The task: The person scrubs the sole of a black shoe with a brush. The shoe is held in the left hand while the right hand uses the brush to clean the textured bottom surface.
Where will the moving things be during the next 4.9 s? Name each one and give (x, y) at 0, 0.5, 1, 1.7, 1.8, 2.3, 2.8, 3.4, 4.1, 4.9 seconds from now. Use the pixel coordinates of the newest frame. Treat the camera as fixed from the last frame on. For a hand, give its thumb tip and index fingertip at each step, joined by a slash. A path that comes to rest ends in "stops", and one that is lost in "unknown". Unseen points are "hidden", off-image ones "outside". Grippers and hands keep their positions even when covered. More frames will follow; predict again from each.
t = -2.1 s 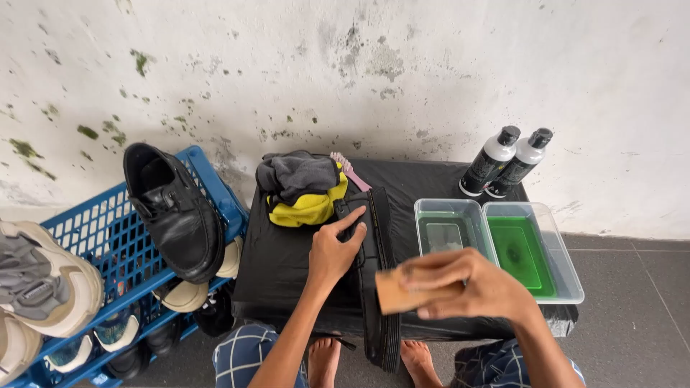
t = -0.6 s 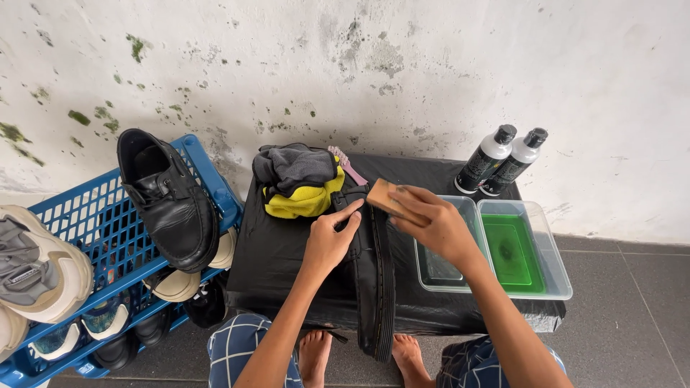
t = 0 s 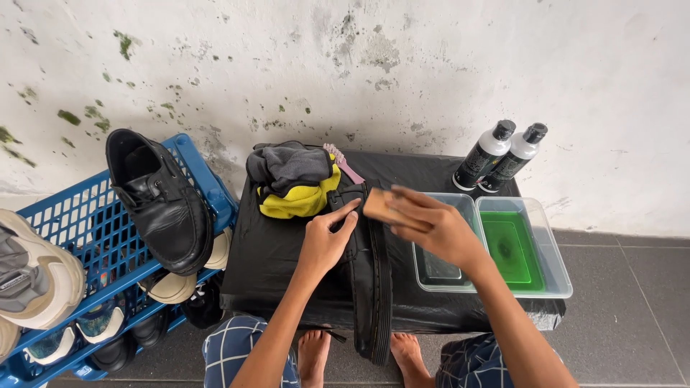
wooden shoe brush: (397, 210) (400, 219) (401, 228) (389, 220) (400, 231) (405, 236) (407, 253) (406, 259) (413, 283) (408, 246)
right hand: (393, 229)/(387, 205) (400, 239)/(388, 212) (397, 247)/(384, 224) (386, 238)/(380, 214) (398, 252)/(390, 225) (403, 259)/(393, 232) (411, 273)/(394, 245) (410, 281)/(394, 254) (419, 311)/(400, 281) (405, 270)/(395, 249)

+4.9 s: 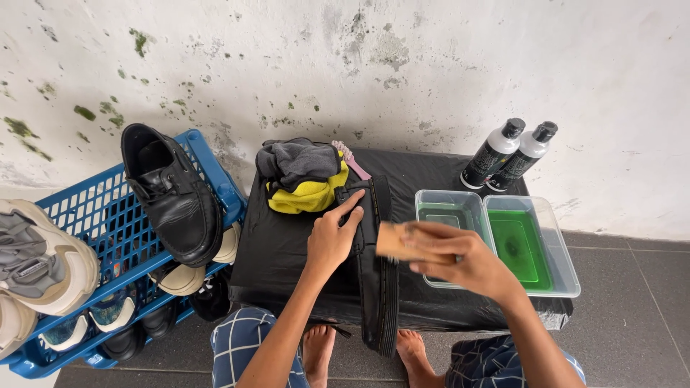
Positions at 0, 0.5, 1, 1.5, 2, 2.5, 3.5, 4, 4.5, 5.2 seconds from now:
wooden shoe brush: (414, 244) (410, 225) (401, 210) (404, 207) (409, 198) (407, 198) (405, 209) (404, 210) (406, 205) (409, 216)
left hand: (358, 213)/(364, 192) (359, 214)/(365, 195) (363, 216)/(366, 196) (363, 216)/(368, 195) (363, 216)/(367, 196) (360, 215)/(366, 196) (370, 224)/(370, 222) (366, 219)/(364, 222) (368, 216)/(366, 212) (369, 222)/(370, 218)
right hand: (410, 268)/(401, 247) (409, 251)/(403, 227) (402, 235)/(397, 217) (403, 230)/(398, 209) (405, 223)/(403, 198) (405, 224)/(402, 196) (403, 236)/(400, 207) (404, 237)/(399, 207) (403, 230)/(401, 202) (406, 244)/(401, 211)

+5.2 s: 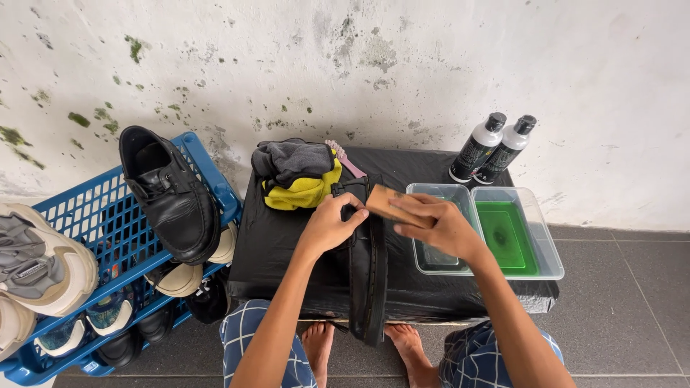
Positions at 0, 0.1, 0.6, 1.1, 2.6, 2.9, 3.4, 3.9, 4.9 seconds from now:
wooden shoe brush: (399, 207) (405, 220) (400, 213) (395, 200) (398, 198) (400, 198) (398, 192) (400, 193) (405, 216)
left hand: (362, 215)/(363, 212) (354, 201)/(359, 198) (349, 201)/(358, 193) stops
right hand: (397, 234)/(392, 203) (403, 248)/(394, 216) (398, 238)/(390, 209) (395, 225)/(390, 202) (396, 221)/(393, 198) (399, 223)/(395, 199) (397, 213)/(392, 190) (397, 215)/(391, 190) (404, 236)/(394, 211)

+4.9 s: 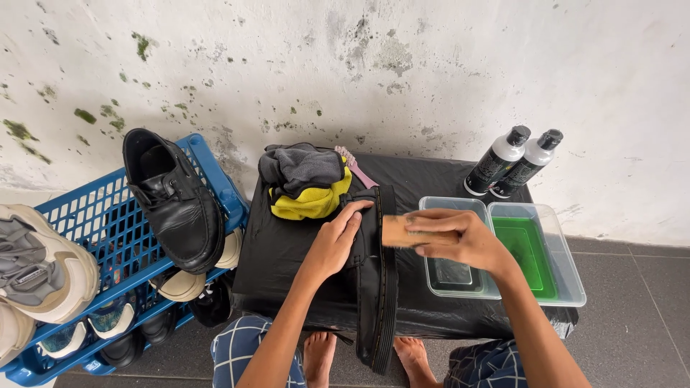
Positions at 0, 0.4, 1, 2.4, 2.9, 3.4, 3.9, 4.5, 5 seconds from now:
wooden shoe brush: (418, 232) (420, 235) (414, 231) (406, 221) (409, 226) (418, 247) (421, 241) (423, 251) (423, 258)
right hand: (416, 253)/(407, 226) (418, 258)/(409, 231) (413, 255)/(404, 226) (399, 240)/(397, 214) (405, 247)/(402, 227) (417, 269)/(406, 240) (420, 263)/(411, 235) (426, 271)/(412, 245) (428, 279)/(409, 249)

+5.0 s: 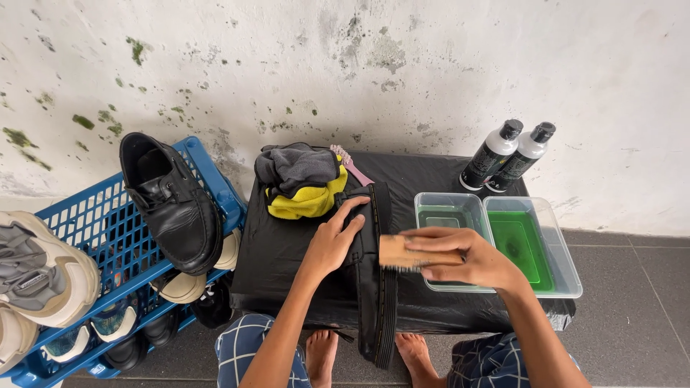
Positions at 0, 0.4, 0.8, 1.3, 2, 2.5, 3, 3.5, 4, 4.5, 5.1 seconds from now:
wooden shoe brush: (418, 252) (419, 266) (419, 261) (420, 263) (419, 265) (419, 249) (419, 256) (418, 264) (419, 269) (419, 265) (416, 248)
right hand: (423, 273)/(404, 244) (427, 286)/(405, 258) (426, 283)/(405, 255) (425, 289)/(403, 258) (430, 288)/(407, 259) (424, 277)/(405, 244) (425, 280)/(407, 249) (419, 280)/(402, 251) (420, 288)/(401, 258) (420, 284)/(402, 253) (415, 268)/(400, 240)

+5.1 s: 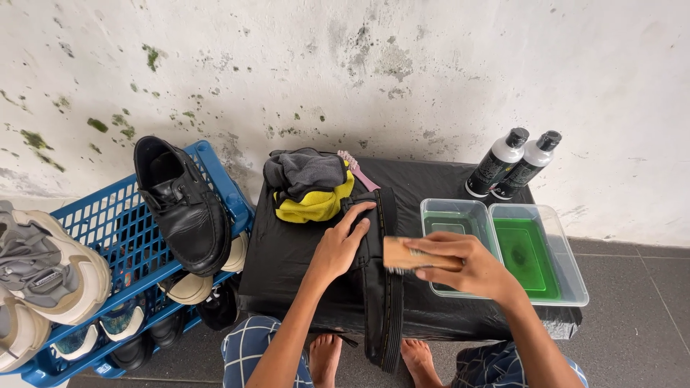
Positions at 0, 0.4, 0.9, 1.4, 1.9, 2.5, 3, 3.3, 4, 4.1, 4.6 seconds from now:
wooden shoe brush: (422, 254) (423, 258) (428, 270) (424, 271) (417, 258) (407, 227) (408, 237) (409, 237) (412, 244) (413, 239) (409, 224)
right hand: (420, 274)/(406, 246) (421, 280)/(406, 253) (433, 287)/(414, 259) (430, 291)/(410, 261) (421, 286)/(410, 251) (406, 251)/(395, 218) (411, 258)/(398, 234) (409, 255)/(396, 234) (415, 265)/(392, 252) (419, 263)/(394, 238) (408, 250)/(395, 220)

